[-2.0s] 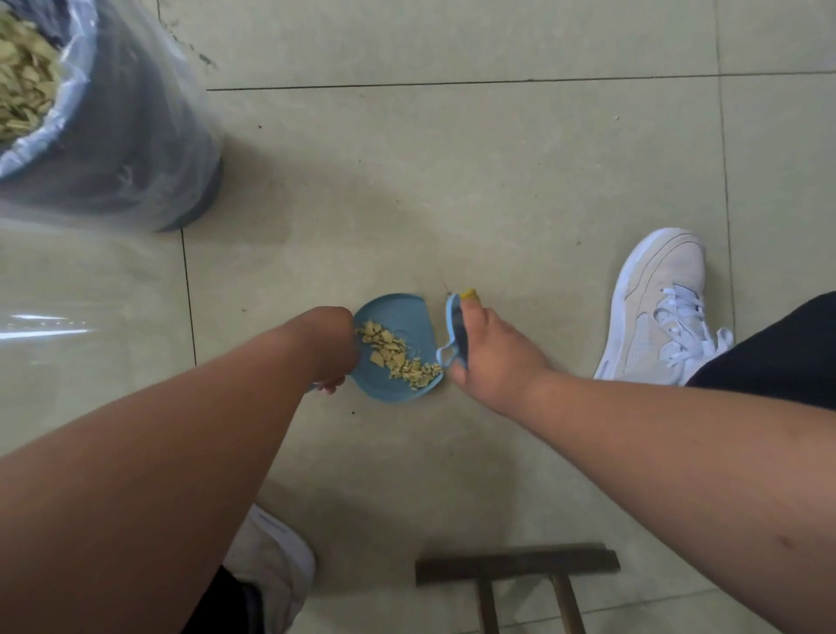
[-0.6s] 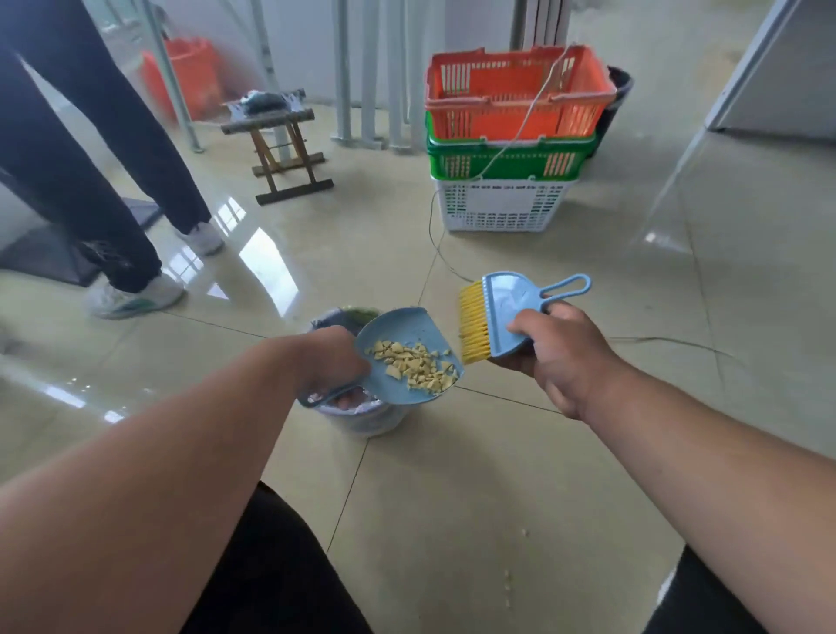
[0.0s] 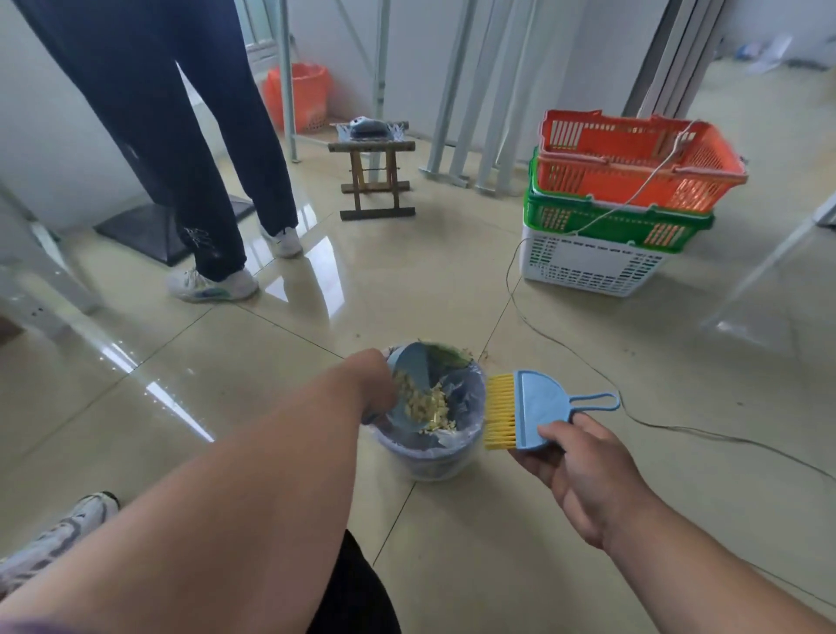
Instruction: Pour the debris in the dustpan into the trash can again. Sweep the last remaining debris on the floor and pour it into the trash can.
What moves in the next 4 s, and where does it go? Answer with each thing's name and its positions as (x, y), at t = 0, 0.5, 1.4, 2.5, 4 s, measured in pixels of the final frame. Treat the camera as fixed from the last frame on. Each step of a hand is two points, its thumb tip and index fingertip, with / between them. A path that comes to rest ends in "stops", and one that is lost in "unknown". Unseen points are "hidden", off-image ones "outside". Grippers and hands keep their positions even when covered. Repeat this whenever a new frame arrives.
small blue dustpan: (410, 384) (443, 366) (568, 421) (416, 374) outside
blue hand brush with yellow bristles: (529, 410) (578, 435) (658, 429) (484, 370) outside
left hand: (384, 396)/(382, 399) (407, 375)/(419, 363) (503, 427)/(511, 434) (373, 379)/(394, 368) outside
right hand: (544, 431)/(528, 416) (592, 461)/(579, 440) (666, 444)/(662, 433) (479, 378)/(480, 376) outside

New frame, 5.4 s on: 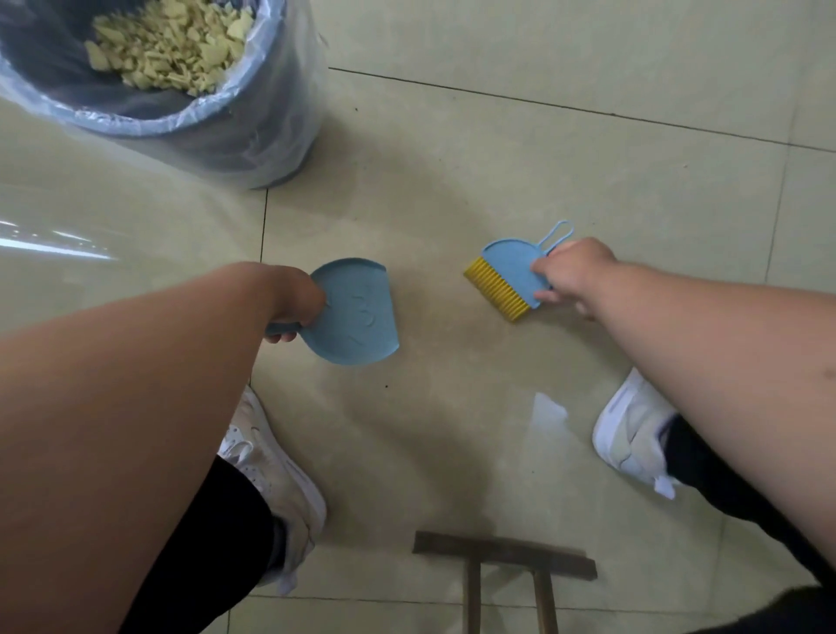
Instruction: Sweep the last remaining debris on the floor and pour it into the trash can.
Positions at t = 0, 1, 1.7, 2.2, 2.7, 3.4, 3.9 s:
small blue dustpan: (350, 311) (458, 290) (408, 297) (407, 291) (378, 306) (395, 292) (411, 281)
blue hand brush with yellow bristles: (509, 275) (523, 281) (530, 247) (415, 301) (538, 248) (515, 217) (485, 248)
left hand: (297, 316)/(293, 326) (418, 291)/(407, 309) (369, 292)/(353, 303) (367, 300)/(357, 315) (352, 297)/(325, 297) (366, 288)/(344, 298) (383, 280)/(360, 296)
right hand: (530, 267)/(535, 267) (528, 314)/(533, 272) (531, 270)/(541, 254) (424, 328)/(421, 304) (542, 276)/(549, 266) (514, 246)/(518, 236) (487, 277)/(489, 244)

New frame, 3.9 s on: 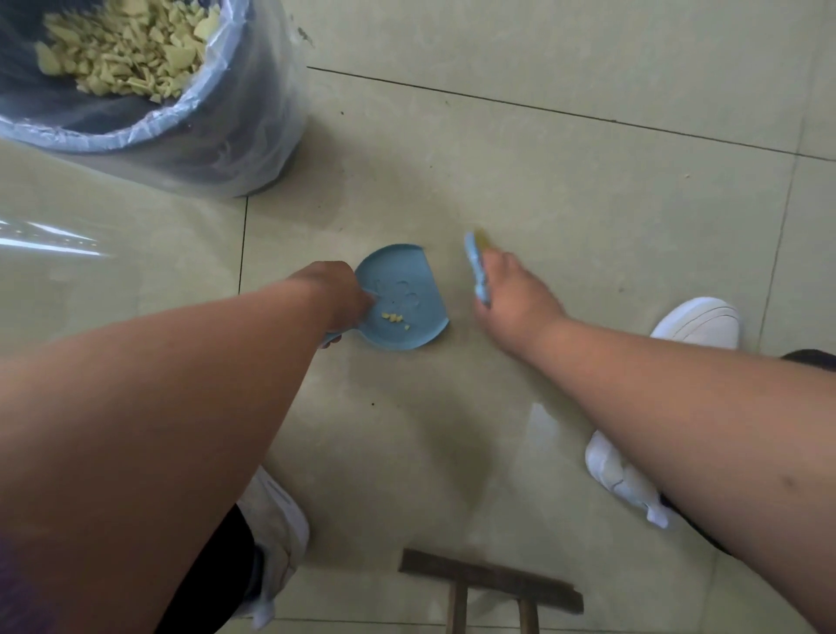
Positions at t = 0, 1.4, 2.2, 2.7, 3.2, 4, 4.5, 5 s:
small blue dustpan: (398, 297) (451, 150) hidden outside outside outside outside outside
blue hand brush with yellow bristles: (477, 263) outside hidden outside outside outside outside outside
left hand: (369, 296)/(345, 312) (361, 188)/(362, 219) unknown
right hand: (479, 294)/(481, 258) outside unknown

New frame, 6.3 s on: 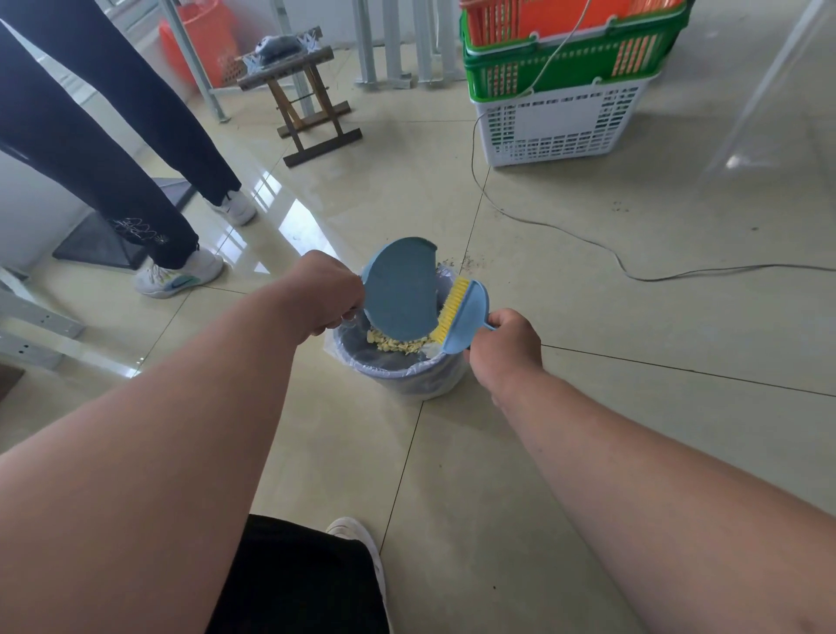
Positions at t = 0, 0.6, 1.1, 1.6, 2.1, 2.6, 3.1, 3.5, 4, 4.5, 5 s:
small blue dustpan: (400, 289) (583, 295) (697, 400) (606, 447) (622, 426) (624, 436) (634, 444) (614, 425) (616, 389) (397, 264) (434, 249)
blue hand brush with yellow bristles: (460, 314) (658, 322) (770, 411) outside (639, 425) outside (704, 408) (654, 424) (694, 399) (447, 266) (488, 237)
left hand: (341, 306)/(346, 310) (527, 309)/(518, 319) (656, 427)/(643, 433) (572, 453)/(576, 458) (605, 435)/(599, 448) (589, 436)/(584, 448) (591, 453)/(587, 468) (579, 437)/(578, 451) (575, 405)/(571, 419) (344, 275)/(346, 286) (380, 275)/(382, 290)
right hand: (484, 339)/(475, 326) (689, 335)/(686, 324) (819, 442)/(783, 427) outside (649, 444)/(639, 424) (829, 502)/(827, 486) (713, 427)/(707, 409) (660, 451)/(649, 427) (726, 394)/(713, 398) (471, 257)/(458, 264) (519, 231)/(505, 231)

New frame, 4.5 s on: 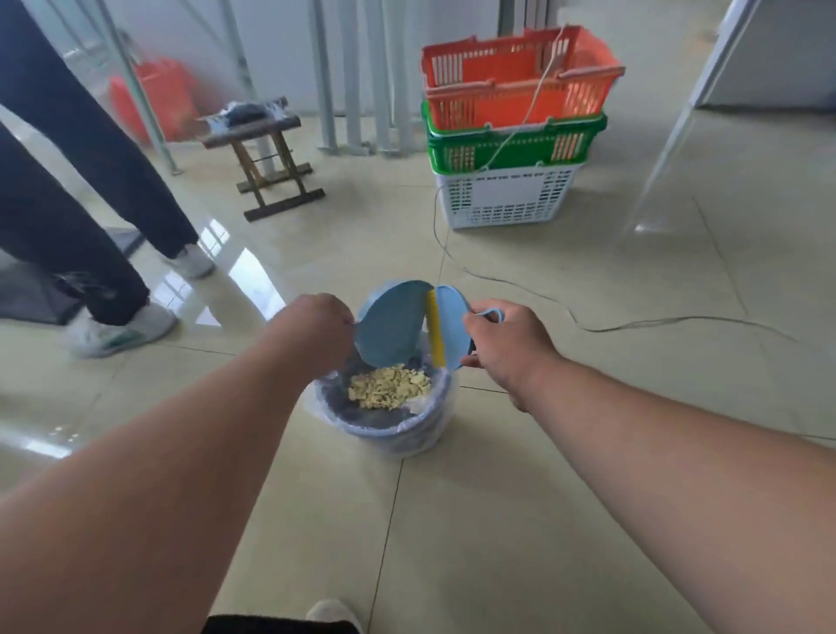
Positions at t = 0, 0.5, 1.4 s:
small blue dustpan: (392, 324) (429, 310) (623, 446)
blue hand brush with yellow bristles: (447, 327) (488, 302) (630, 456)
left hand: (340, 335)/(341, 346) (376, 335)/(380, 350) (602, 481)/(621, 493)
right hand: (469, 318)/(457, 325) (516, 297)/(504, 297) (629, 491)/(621, 493)

